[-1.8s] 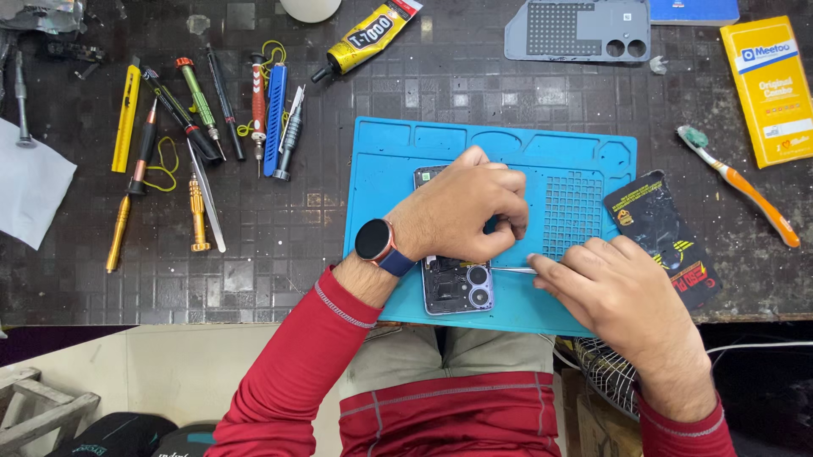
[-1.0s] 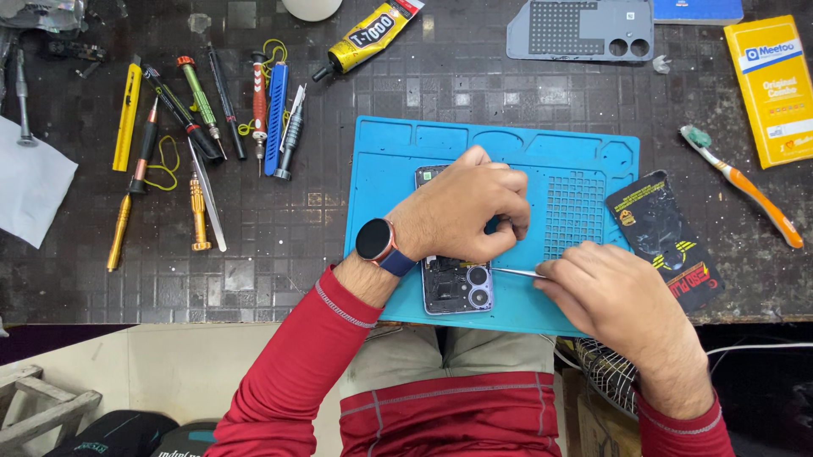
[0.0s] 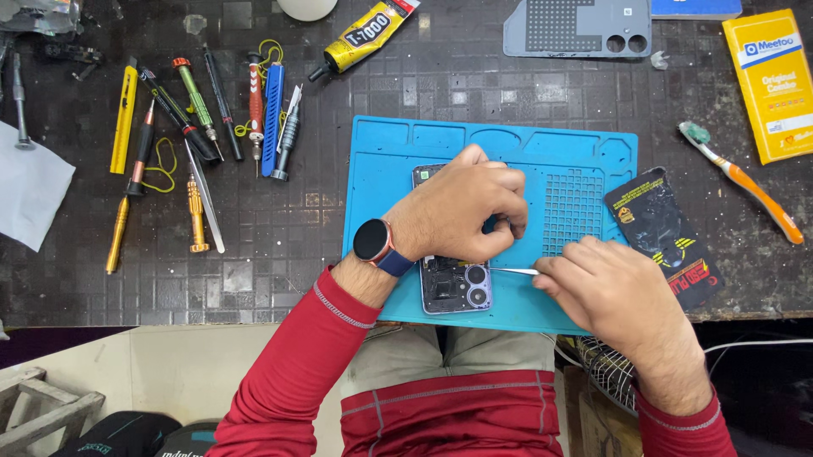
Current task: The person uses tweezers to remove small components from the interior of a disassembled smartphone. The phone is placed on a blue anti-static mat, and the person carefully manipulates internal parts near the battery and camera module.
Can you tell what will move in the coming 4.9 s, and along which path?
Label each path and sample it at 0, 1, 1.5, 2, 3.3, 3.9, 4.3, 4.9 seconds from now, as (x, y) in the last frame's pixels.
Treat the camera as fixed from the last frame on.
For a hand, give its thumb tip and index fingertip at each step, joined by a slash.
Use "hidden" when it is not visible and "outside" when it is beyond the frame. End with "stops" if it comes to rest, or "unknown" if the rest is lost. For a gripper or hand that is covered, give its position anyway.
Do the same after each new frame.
silver metal tweezers: (528, 272) (532, 269) (540, 270) (540, 270) (532, 265) (560, 240) (560, 242) (566, 256)
opened smartphone with exposed battery: (453, 259) (454, 260) (454, 263) (455, 262) (455, 262) (457, 237) stops
left hand: (504, 234)/(508, 241) (507, 235)/(511, 242) (507, 235)/(511, 242) (507, 235)/(511, 242) (508, 235)/(512, 242) (526, 232)/(511, 231) (512, 233)/(503, 232) (518, 240)/(502, 239)
right hand: (537, 286)/(545, 270) (536, 283)/(545, 267) (535, 285)/(545, 259) (535, 286)/(544, 257) (540, 282)/(539, 257) (564, 251)/(569, 231) (565, 252)/(575, 235) (571, 261)/(581, 255)

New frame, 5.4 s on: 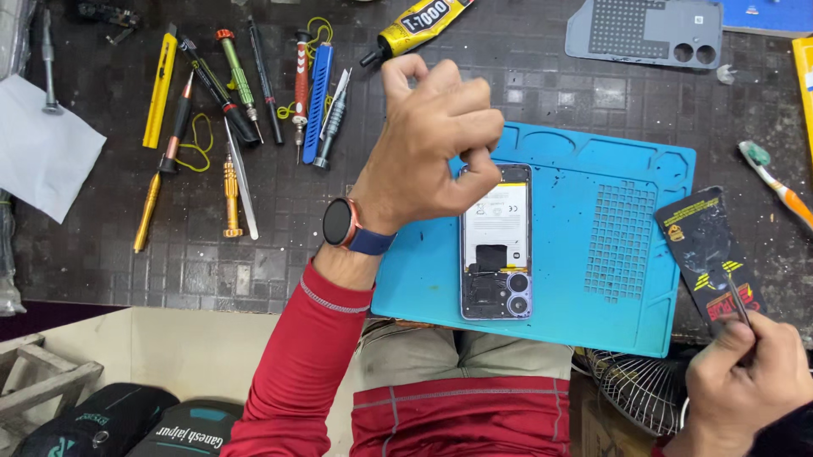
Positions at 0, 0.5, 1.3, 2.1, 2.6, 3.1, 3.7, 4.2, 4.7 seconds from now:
silver metal tweezers: (739, 305) (460, 303) (423, 282) (505, 248) (624, 289) (594, 325) (585, 323) (575, 317) (552, 299)
left hand: (481, 154)/(471, 156) (521, 172)/(505, 177) (527, 163)/(515, 176) (517, 157)/(511, 167) (507, 143)/(493, 140) (473, 132)/(478, 126) (496, 154)/(499, 148) (513, 172)/(512, 163) (515, 175)/(514, 167)
right hand: (731, 325)/(726, 329) (437, 305)/(470, 259) (405, 288)/(420, 230) (508, 263)/(518, 231) (576, 344)/(621, 273) (569, 313)/(568, 280) (564, 297)/(575, 294) (557, 292)/(565, 288) (534, 283)/(557, 275)

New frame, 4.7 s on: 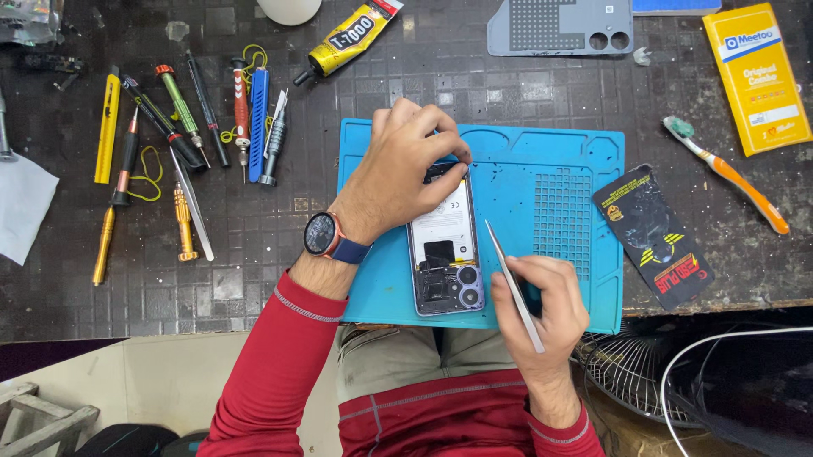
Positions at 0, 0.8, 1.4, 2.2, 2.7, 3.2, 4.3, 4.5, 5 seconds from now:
silver metal tweezers: (514, 287) (524, 304) (520, 304) (509, 300) (512, 297) (520, 297) (516, 243) stops
left hand: (464, 172)/(461, 164) (467, 171)/(463, 164) (464, 170)/(464, 161) (464, 171)/(465, 158) (463, 172)/(464, 158) (477, 210)/(480, 194) (492, 254)/(489, 246) (497, 249)/(492, 239) (489, 190)/(481, 183)
right hand: (497, 274)/(516, 263) (495, 278)/(527, 279) (494, 273)/(522, 284) (483, 271)/(510, 283) (487, 270)/(509, 271) (489, 269)/(507, 271) (530, 247)/(526, 240) (528, 240)/(529, 234) (522, 243)/(528, 233)

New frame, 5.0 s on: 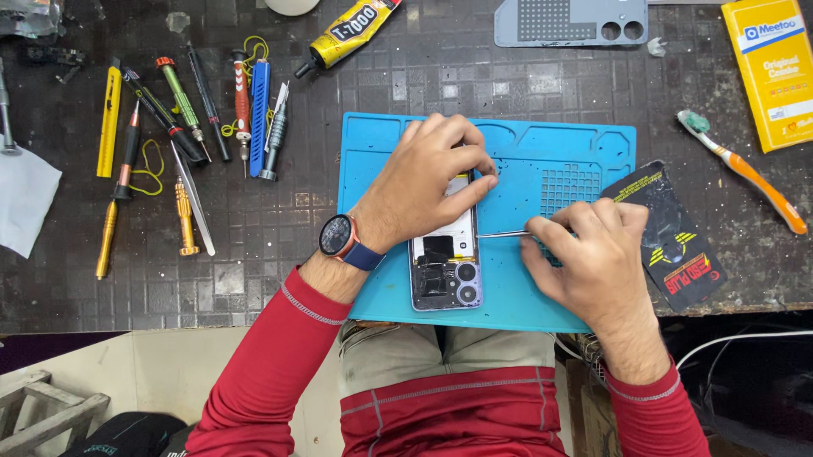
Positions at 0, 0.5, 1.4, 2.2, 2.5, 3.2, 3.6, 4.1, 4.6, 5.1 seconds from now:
silver metal tweezers: (518, 234) (517, 235) (518, 247) (506, 248) (511, 250) (510, 250) (511, 250) (509, 253) stops
right hand: (527, 240)/(533, 229) (526, 241)/(525, 229) (514, 253)/(528, 244) (510, 259)/(516, 244) (510, 259)/(520, 247) (509, 257)/(521, 247) (510, 258)/(521, 249) stops

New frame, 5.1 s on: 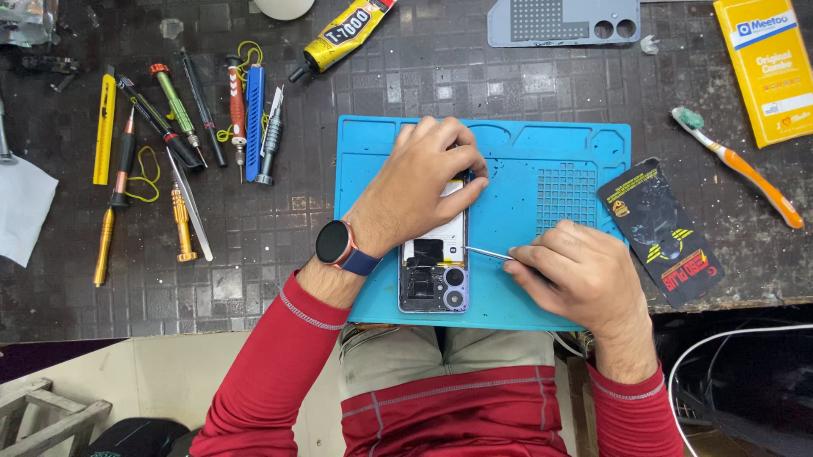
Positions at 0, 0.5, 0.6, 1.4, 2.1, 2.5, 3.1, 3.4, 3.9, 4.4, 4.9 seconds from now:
silver metal tweezers: (507, 258) (540, 224) (537, 223) (534, 236) (530, 236) (532, 240) (556, 220) (577, 225) (582, 258) (583, 266) (589, 249)
opened smartphone with exposed battery: (434, 241) (434, 245) (434, 245) (434, 245) (434, 245) (434, 245) (434, 245) (434, 245) (434, 245) (436, 256) (451, 282)
left hand: (482, 188)/(475, 178) (494, 198)/(485, 195) (495, 215)/(479, 206) (484, 213)/(479, 208) (465, 177)/(448, 177) (436, 146)/(427, 152) (432, 138)/(417, 141) (424, 120)/(407, 136) (348, 105)/(340, 100) (459, 192)/(445, 165) (468, 227)/(448, 187)
right hand: (510, 262)/(517, 255) (531, 229)/(546, 216) (531, 229)/(548, 218) (530, 239)/(542, 232) (529, 241)/(546, 243) (528, 242)/(545, 238) (547, 241)/(553, 230) (536, 262)/(564, 212) (547, 243)/(549, 228) (542, 246)/(551, 232) (551, 234)/(555, 213)

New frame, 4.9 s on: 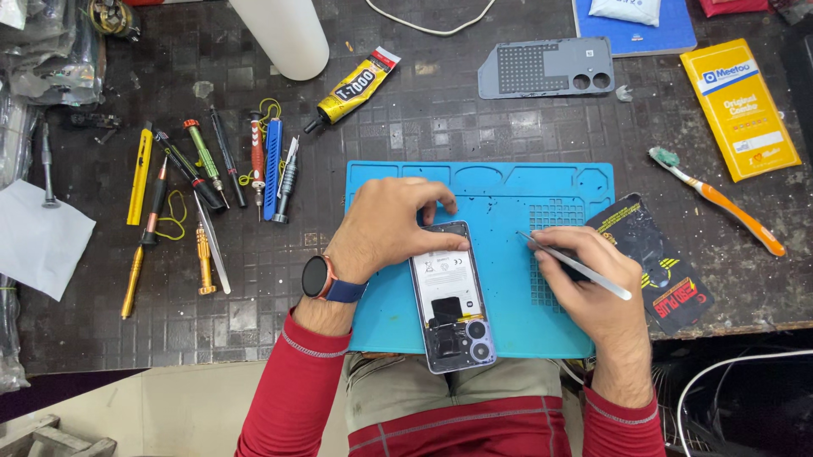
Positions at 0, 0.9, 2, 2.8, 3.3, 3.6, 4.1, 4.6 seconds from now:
silver metal tweezers: (575, 265) (548, 302) (517, 310) (526, 293) (550, 267) (546, 271) (526, 292) (521, 293)
left hand: (465, 248)/(446, 213) (466, 239)/(451, 220) (466, 233)/(453, 218) (465, 227)/(454, 216) (469, 229)/(473, 224) (458, 226)/(472, 224) stops
right hand: (541, 253)/(543, 234) (512, 281)/(514, 270) (488, 278)/(495, 279) (496, 271)/(504, 267) (516, 256)/(514, 252) (509, 261)/(516, 252) (494, 272)/(507, 269) (489, 268)/(500, 269)

